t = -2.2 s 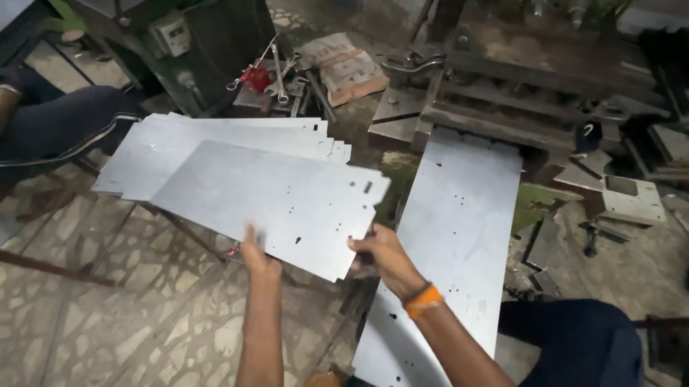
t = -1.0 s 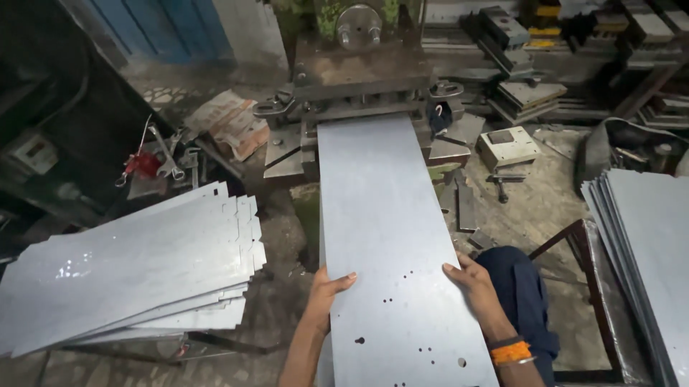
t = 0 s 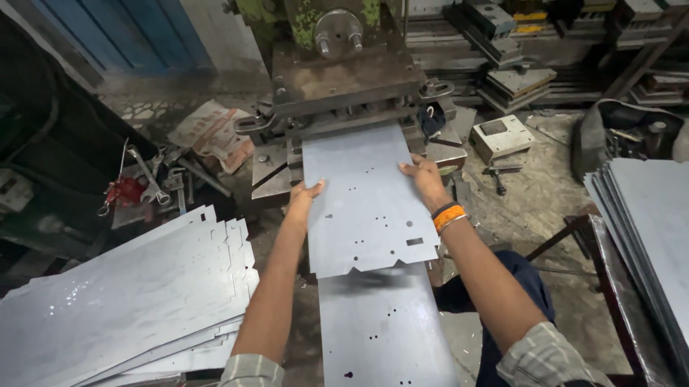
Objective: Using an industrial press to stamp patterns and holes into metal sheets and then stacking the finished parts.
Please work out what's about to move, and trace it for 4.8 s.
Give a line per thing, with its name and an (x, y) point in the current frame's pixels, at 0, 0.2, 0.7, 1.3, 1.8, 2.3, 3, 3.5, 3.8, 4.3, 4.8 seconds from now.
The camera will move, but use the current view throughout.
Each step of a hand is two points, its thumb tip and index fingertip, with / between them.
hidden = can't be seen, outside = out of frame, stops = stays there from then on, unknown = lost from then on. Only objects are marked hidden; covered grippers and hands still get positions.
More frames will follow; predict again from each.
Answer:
punched grey metal sheet: (361, 175) (361, 175) (363, 174) (361, 177) (362, 180) (387, 284) (373, 314) stops
punched grey metal sheet: (124, 305) (124, 305) (124, 305) (124, 305) (124, 305) (124, 305) (124, 305) (128, 307) (132, 314) (259, 337) (371, 271)
left hand: (326, 183)/(318, 177) (330, 177)/(320, 171) (328, 182)/(320, 176) (326, 185)/(317, 178) (325, 185)/(316, 178) (345, 336)/(342, 314) (258, 288)/(235, 270) (249, 292)/(221, 282) (156, 357)/(136, 379) outside/(190, 371) (332, 294)/(326, 279)
right hand: (401, 165)/(402, 155) (399, 165)/(400, 155) (406, 166)/(407, 157) (405, 170)/(408, 162) (404, 167)/(410, 155) (438, 297)/(440, 266) (388, 254)/(386, 236) (267, 288)/(272, 288) (240, 296)/(246, 291) (342, 280)/(322, 299) (409, 262)/(411, 260)

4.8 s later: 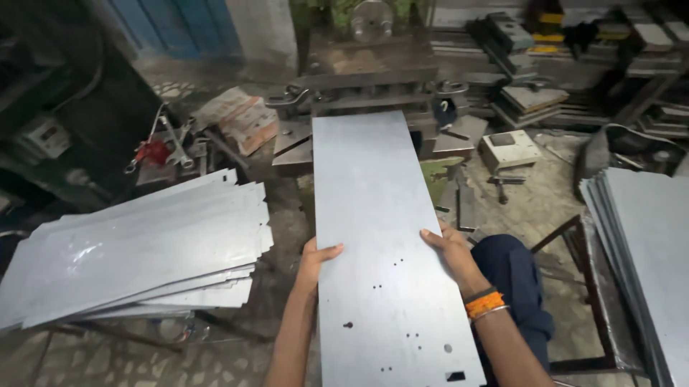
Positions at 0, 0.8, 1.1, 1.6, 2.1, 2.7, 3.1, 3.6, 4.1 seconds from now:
punched grey metal sheet: (379, 234) (379, 174) (379, 150) (381, 152) (379, 154) (375, 155) (373, 156) (372, 243) (369, 243)
left hand: (342, 249)/(337, 237) (328, 182)/(327, 177) (340, 151)/(334, 148) (344, 155)/(337, 151) (340, 157)/(335, 153) (340, 155)/(333, 155) (342, 154)/(330, 153) (327, 247)/(328, 238) (315, 237)/(303, 225)
right hand: (416, 224)/(418, 225) (417, 171)/(420, 165) (414, 145)/(420, 141) (416, 144)/(418, 138) (414, 146)/(418, 140) (416, 153)/(419, 149) (407, 146)/(422, 137) (414, 240)/(416, 226) (404, 233)/(411, 228)

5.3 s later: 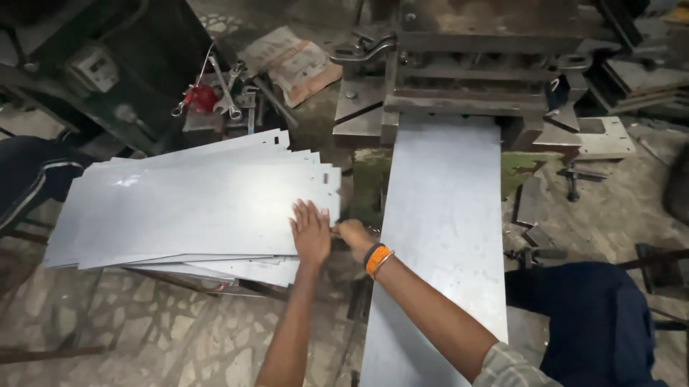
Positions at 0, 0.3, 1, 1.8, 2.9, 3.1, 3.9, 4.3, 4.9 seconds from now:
punched grey metal sheet: (210, 213) (226, 209) (363, 265) (467, 236) (462, 142) (463, 144) (462, 142) (466, 141) (467, 229)
left hand: (326, 210)/(309, 203) (229, 243)/(202, 267) (322, 304)/(319, 280) (427, 260)/(428, 242) (432, 128)/(422, 118) (430, 131)/(419, 125) (429, 132)/(416, 126) (434, 131)/(420, 126) (415, 257)/(399, 242)
right hand: (337, 231)/(338, 227) (329, 231)/(331, 226) (450, 291)/(450, 267) (560, 300)/(551, 267) (526, 136)/(527, 129) (528, 132)/(527, 131) (522, 138)/(523, 134) (521, 134)/(528, 127) (529, 273)/(535, 254)

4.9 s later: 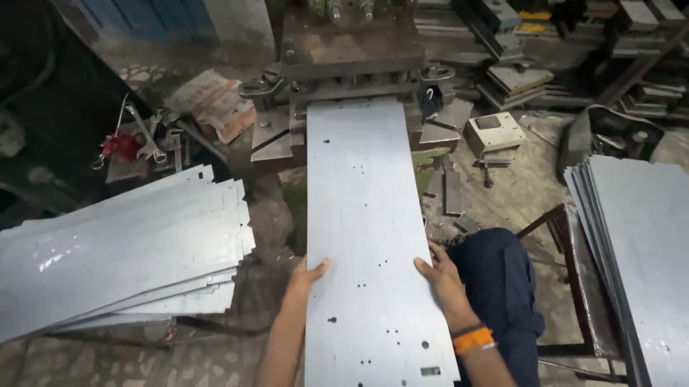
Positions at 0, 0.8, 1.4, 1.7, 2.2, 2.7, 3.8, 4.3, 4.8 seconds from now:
punched grey metal sheet: (369, 231) (368, 245) (332, 230) stops
punched grey metal sheet: (118, 253) (118, 253) (118, 253) (118, 253) (141, 269) (263, 279) (363, 178) (360, 154) (365, 155)
left hand: (333, 265)/(321, 255) (331, 267)/(323, 255) (186, 238)/(162, 231) (211, 239)/(189, 232) (135, 305)/(136, 317) (195, 320)/(195, 307) (317, 176)/(315, 169) (324, 144)/(319, 140) (330, 144)/(322, 140)
right hand: (416, 257)/(424, 241) (415, 264)/(416, 251) (296, 256)/(290, 241) (258, 255)/(263, 238) (227, 257)/(234, 258) (351, 228)/(323, 245) (400, 165)/(404, 156) (401, 136)/(403, 129) (398, 135)/(401, 129)

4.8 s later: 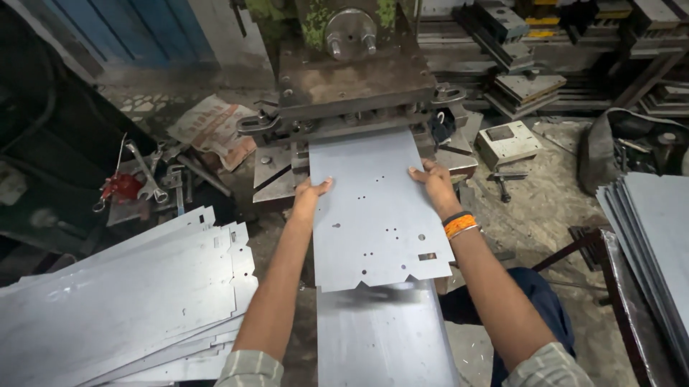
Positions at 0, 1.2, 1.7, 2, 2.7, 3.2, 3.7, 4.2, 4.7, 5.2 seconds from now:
punched grey metal sheet: (371, 184) (370, 186) (381, 225) (382, 288) (372, 291) stops
punched grey metal sheet: (124, 306) (124, 306) (124, 306) (124, 306) (124, 306) (124, 306) (131, 321) (243, 360) (360, 296) (372, 240)
left hand: (333, 181)/(324, 175) (334, 184)/(325, 182) (342, 252)/(330, 241) (333, 347)/(327, 325) (293, 320)/(277, 304) (199, 306)/(174, 298) (142, 362)/outside outside (317, 359)/(319, 337) (309, 266)/(310, 250)
right hand: (408, 169)/(410, 161) (412, 174)/(419, 168) (418, 244)/(431, 229) (446, 340)/(443, 312) (430, 315)/(440, 293) (258, 300)/(266, 288) (238, 311)/(245, 308) (358, 321)/(337, 334) (430, 330)/(419, 307) (419, 249)/(426, 238)

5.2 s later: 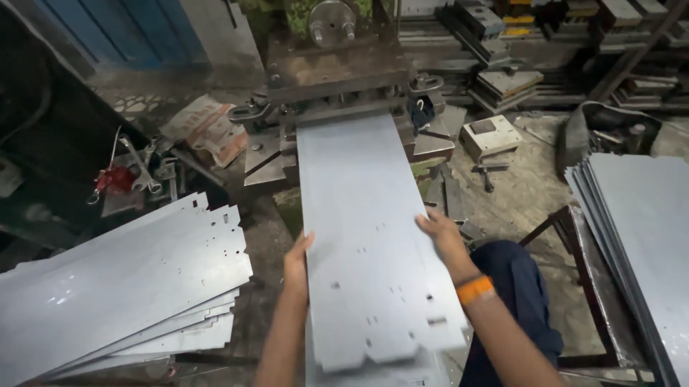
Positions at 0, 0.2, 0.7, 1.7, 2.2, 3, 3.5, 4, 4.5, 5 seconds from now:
punched grey metal sheet: (366, 215) (356, 195) (354, 175) (353, 175) (356, 177) (371, 273) (376, 281) (357, 258) stops
left hand: (309, 238)/(310, 225) (313, 202)/(305, 189) (316, 176)/(308, 170) (319, 175)/(312, 175) (323, 177)/(313, 178) (323, 316)/(324, 304) (327, 322)/(327, 309) (288, 289)/(268, 263) (247, 250)/(254, 253) (196, 252)/(173, 250)
right hand: (407, 214)/(414, 208) (403, 179)/(405, 175) (392, 157)/(395, 150) (390, 159)/(393, 155) (393, 162)/(396, 156) (426, 302)/(429, 279) (429, 305)/(425, 282) (412, 267)/(419, 245) (295, 243)/(291, 244) (263, 252)/(268, 245)

